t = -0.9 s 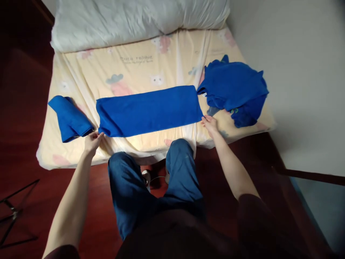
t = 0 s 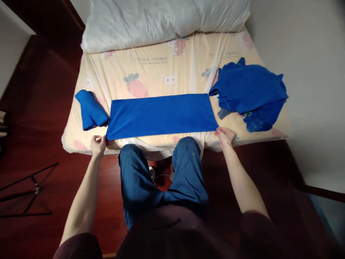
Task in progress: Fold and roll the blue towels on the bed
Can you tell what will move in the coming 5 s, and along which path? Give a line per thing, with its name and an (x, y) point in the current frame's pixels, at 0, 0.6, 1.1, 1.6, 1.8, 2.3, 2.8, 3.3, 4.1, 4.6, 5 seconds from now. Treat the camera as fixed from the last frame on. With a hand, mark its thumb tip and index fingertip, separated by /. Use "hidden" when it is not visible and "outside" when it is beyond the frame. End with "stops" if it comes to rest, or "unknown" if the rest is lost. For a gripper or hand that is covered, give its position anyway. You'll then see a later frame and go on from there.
rolled blue towel bundle: (91, 111) (91, 111) (91, 111) (91, 111) (91, 111) (91, 111) (91, 111) (85, 111) stops
left hand: (106, 136)/(102, 138) (145, 122)/(145, 114) (145, 104)/(140, 98) (127, 101)/(125, 107) (150, 110)/(145, 102) (133, 124)/(128, 116) (119, 122)/(120, 116) (99, 129)/(101, 124) (151, 120)/(150, 112) (130, 121)/(125, 113) (142, 108)/(138, 103)
right hand: (215, 128)/(218, 128) (182, 120)/(181, 113) (176, 104)/(178, 96) (199, 99)/(204, 93) (173, 110)/(175, 100) (194, 122)/(195, 112) (206, 125)/(210, 116) (206, 124)/(210, 116) (170, 121)/(168, 112) (199, 118)/(203, 108) (166, 110)/(167, 100)

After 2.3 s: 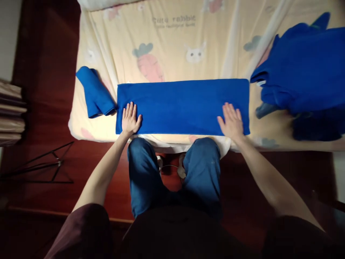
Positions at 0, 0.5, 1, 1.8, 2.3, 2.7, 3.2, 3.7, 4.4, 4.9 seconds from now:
rolled blue towel bundle: (95, 93) (95, 93) (87, 95) stops
left hand: (141, 115)/(136, 104) (125, 112)/(126, 103) (103, 118)/(105, 112) (164, 112)/(162, 100) (138, 112)/(132, 100) (153, 95)/(148, 87) (139, 102)/(133, 94) (149, 165)/(147, 151) (148, 164)/(147, 153) (150, 162)/(149, 152)
right hand: (218, 118)/(222, 105) (234, 123)/(241, 111) (234, 123)/(241, 111) (187, 115)/(185, 102) (227, 114)/(235, 101) (183, 99)/(186, 86) (227, 97)/(236, 85) (182, 149)/(182, 147) (177, 139)/(175, 138) (178, 132)/(174, 129)

